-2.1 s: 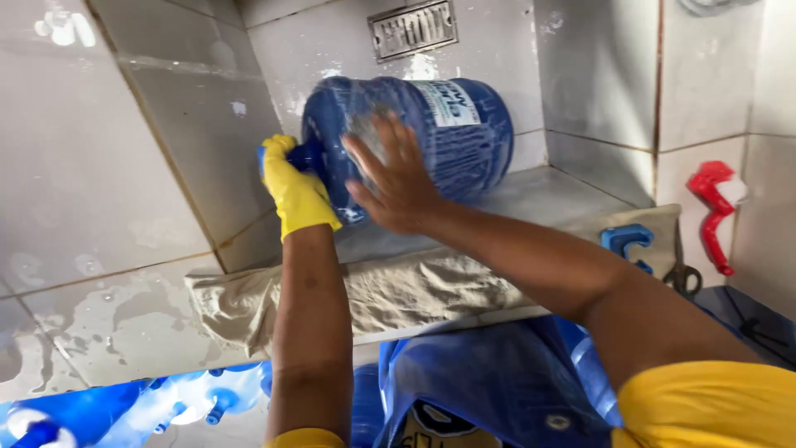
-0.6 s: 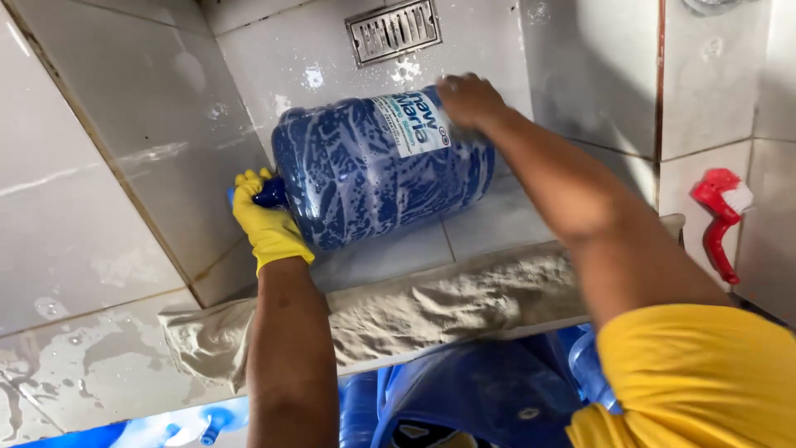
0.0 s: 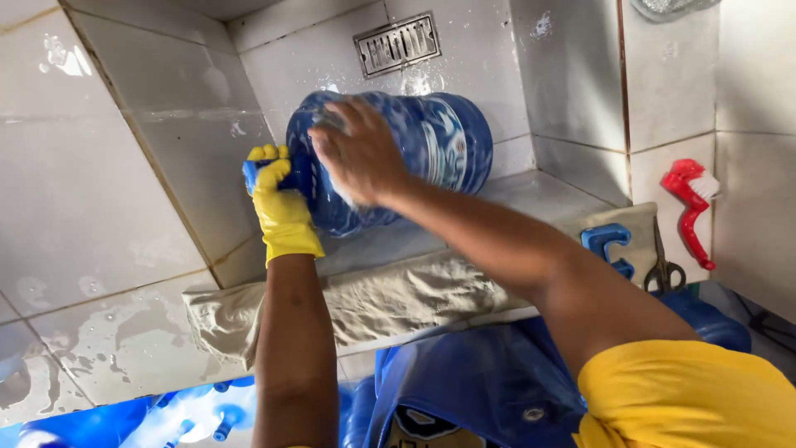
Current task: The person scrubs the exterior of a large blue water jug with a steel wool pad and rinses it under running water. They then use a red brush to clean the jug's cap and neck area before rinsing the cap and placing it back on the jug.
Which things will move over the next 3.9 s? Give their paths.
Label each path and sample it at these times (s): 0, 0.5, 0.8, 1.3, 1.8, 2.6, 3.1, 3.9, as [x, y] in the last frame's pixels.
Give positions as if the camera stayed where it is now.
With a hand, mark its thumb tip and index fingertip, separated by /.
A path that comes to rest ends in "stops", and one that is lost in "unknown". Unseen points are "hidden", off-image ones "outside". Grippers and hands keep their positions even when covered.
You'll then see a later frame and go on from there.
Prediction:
large blue water jug: [392, 156] [391, 165] [394, 162] [384, 157] [394, 162] [401, 158] [382, 166] [374, 166]
blue jug cap: [250, 175] [263, 191] [266, 185] [259, 182] [262, 186] [265, 178] [257, 192] [247, 190]
steel wool pad: [333, 147] [395, 159] [373, 114] [447, 134] [460, 92] [364, 131] [443, 125] [389, 116]
left hand: [285, 164]/[264, 153] [289, 179]/[278, 186] [290, 179]/[276, 183] [288, 177]/[275, 176] [288, 173]/[274, 162] [298, 162]/[287, 154] [280, 179]/[269, 182] [276, 179]/[266, 175]
right hand: [331, 137]/[327, 132] [389, 158]/[378, 128] [369, 113]/[365, 122] [433, 133]/[428, 110] [445, 86]/[456, 87] [349, 127]/[343, 118] [435, 108]/[432, 93] [382, 96]/[378, 90]

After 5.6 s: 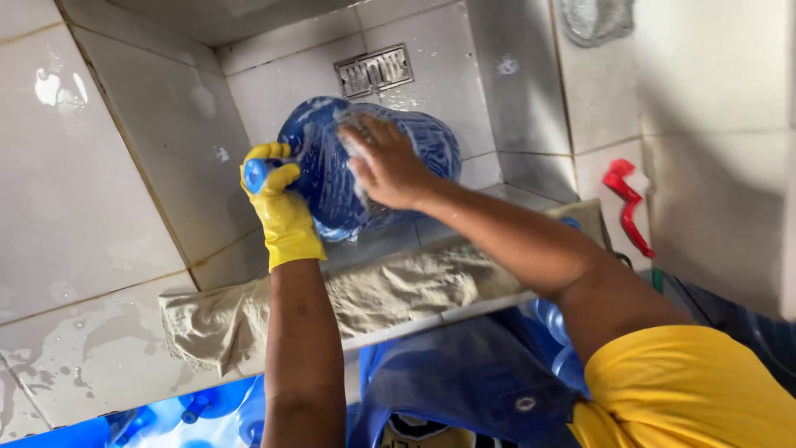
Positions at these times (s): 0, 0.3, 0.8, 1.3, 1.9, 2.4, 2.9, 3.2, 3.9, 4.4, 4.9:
large blue water jug: [363, 162] [359, 154] [329, 131] [322, 96] [283, 96] [294, 150] [371, 154] [386, 148] [392, 152] [399, 148] [399, 148]
blue jug cap: [256, 175] [245, 185] [185, 194] [152, 179] [123, 143] [167, 236] [329, 180] [381, 167] [381, 182] [324, 166] [305, 198]
steel wool pad: [358, 159] [558, 108] [580, 106] [602, 104] stops
blue cap opener tool: [570, 224] [570, 224] [570, 224] [570, 224] [570, 224] [570, 224] [570, 224] [559, 231] [407, 144] [485, 163] [558, 234]
left hand: [298, 173]/[268, 152] [292, 176]/[258, 161] [218, 161]/[188, 162] [156, 147]/[146, 141] [155, 123]/[122, 113] [226, 238]/[171, 199] [372, 190]/[336, 159] [418, 175]/[393, 143] [345, 162]/[404, 154] [262, 145]/[339, 141] [301, 172]/[301, 167]
right hand: [360, 153]/[343, 120] [552, 90]/[562, 58] unknown

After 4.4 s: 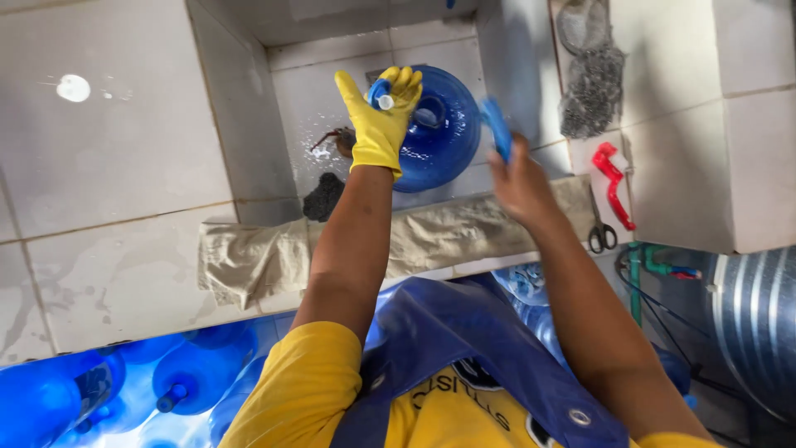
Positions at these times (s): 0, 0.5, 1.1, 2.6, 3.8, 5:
blue jug cap: [381, 96] [359, 123] [352, 164] [347, 189] hidden hidden
blue cap opener tool: [498, 131] [549, 205] [550, 217] stops
red brush: [613, 182] [613, 182] [613, 182] [613, 182] hidden [388, 50]
left hand: [337, 69]/[396, 76] [361, 98]/[361, 97] [349, 146]/[359, 142] [355, 176]/[359, 180] [448, 123]/[429, 145] [316, 13]/[340, 13]
right hand: [489, 150]/[502, 145] [507, 201]/[542, 174] [340, 169]/[350, 166] [351, 198]/[360, 181] outside unknown

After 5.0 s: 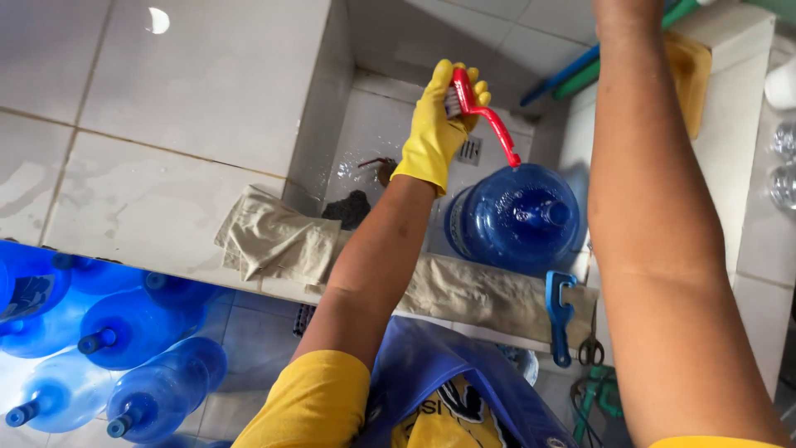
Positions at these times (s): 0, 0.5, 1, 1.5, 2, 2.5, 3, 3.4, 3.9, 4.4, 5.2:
blue jug cap: hidden hidden [413, 142] [416, 144] [420, 147] [423, 140] [420, 140] [417, 139] [413, 138] [402, 140] [390, 138]
red brush: [480, 112] [450, 104] [419, 156] [422, 138] [433, 150] [435, 148] [424, 146] [426, 162] [418, 158] [417, 156] [406, 165]
left hand: [447, 60]/[463, 69] [430, 74]/[449, 81] [397, 117]/[432, 119] [392, 119]/[424, 133] [410, 121]/[423, 133] [415, 115]/[433, 121] [389, 120]/[434, 136] [400, 120]/[433, 158] [386, 117]/[428, 141] [378, 121]/[409, 142] [355, 115]/[407, 127]

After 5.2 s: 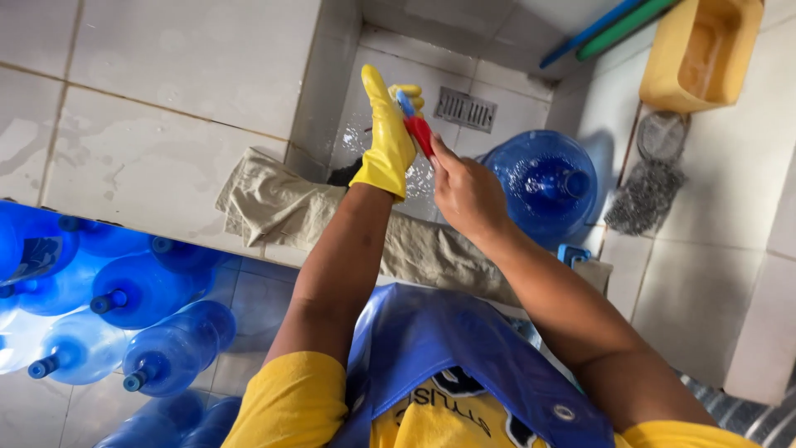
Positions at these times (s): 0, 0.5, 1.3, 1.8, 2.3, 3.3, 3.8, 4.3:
blue jug cap: [403, 102] [412, 110] [425, 122] [418, 121] [429, 115] [414, 113] [428, 112] [419, 111]
red brush: [419, 132] [420, 97] [443, 97] [451, 128] [442, 115] [429, 133] [445, 109] [425, 134]
left hand: [365, 75]/[422, 90] [364, 108]/[405, 97] [423, 95]/[443, 87] [410, 85]/[433, 91] [418, 97]/[434, 96] [404, 92]/[420, 104] [424, 94]/[434, 72] [389, 72]/[421, 51]
right hand: [439, 155]/[436, 123] [436, 133]/[433, 100] [451, 133]/[451, 106] [465, 162]/[460, 136] [456, 151]/[450, 122] [449, 154]/[442, 132] [455, 144]/[452, 115] [444, 147]/[435, 144]

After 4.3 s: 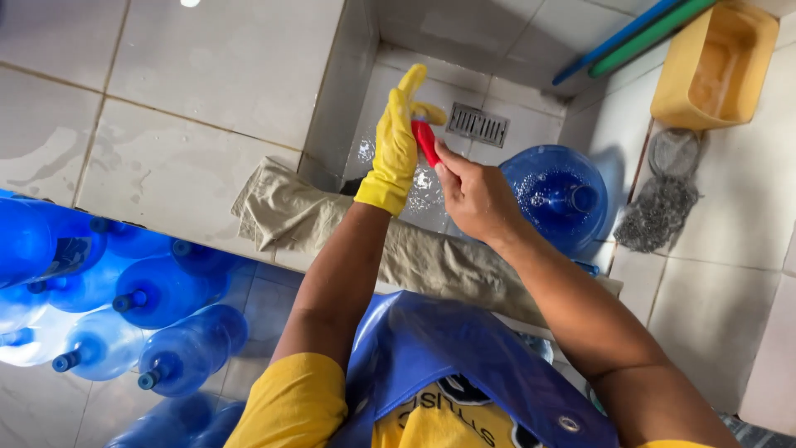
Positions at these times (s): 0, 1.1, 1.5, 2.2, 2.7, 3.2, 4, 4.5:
blue jug cap: [419, 119] [405, 125] [421, 136] [445, 153] [460, 91] [475, 38] [463, 61] [449, 51]
red brush: [425, 142] [401, 170] [414, 171] [671, 279] hidden hidden [657, 266] [657, 266]
left hand: [390, 82]/[423, 62] [380, 93]/[422, 96] [413, 118]/[445, 125] [441, 131]/[466, 138] [454, 58]/[466, 59] [462, 8]/[481, 5] [446, 46]/[460, 42] [450, 35]/[463, 13]
right hand: [444, 154]/[436, 151] [433, 180]/[427, 151] [429, 185]/[425, 163] [626, 289]/[641, 300] unknown

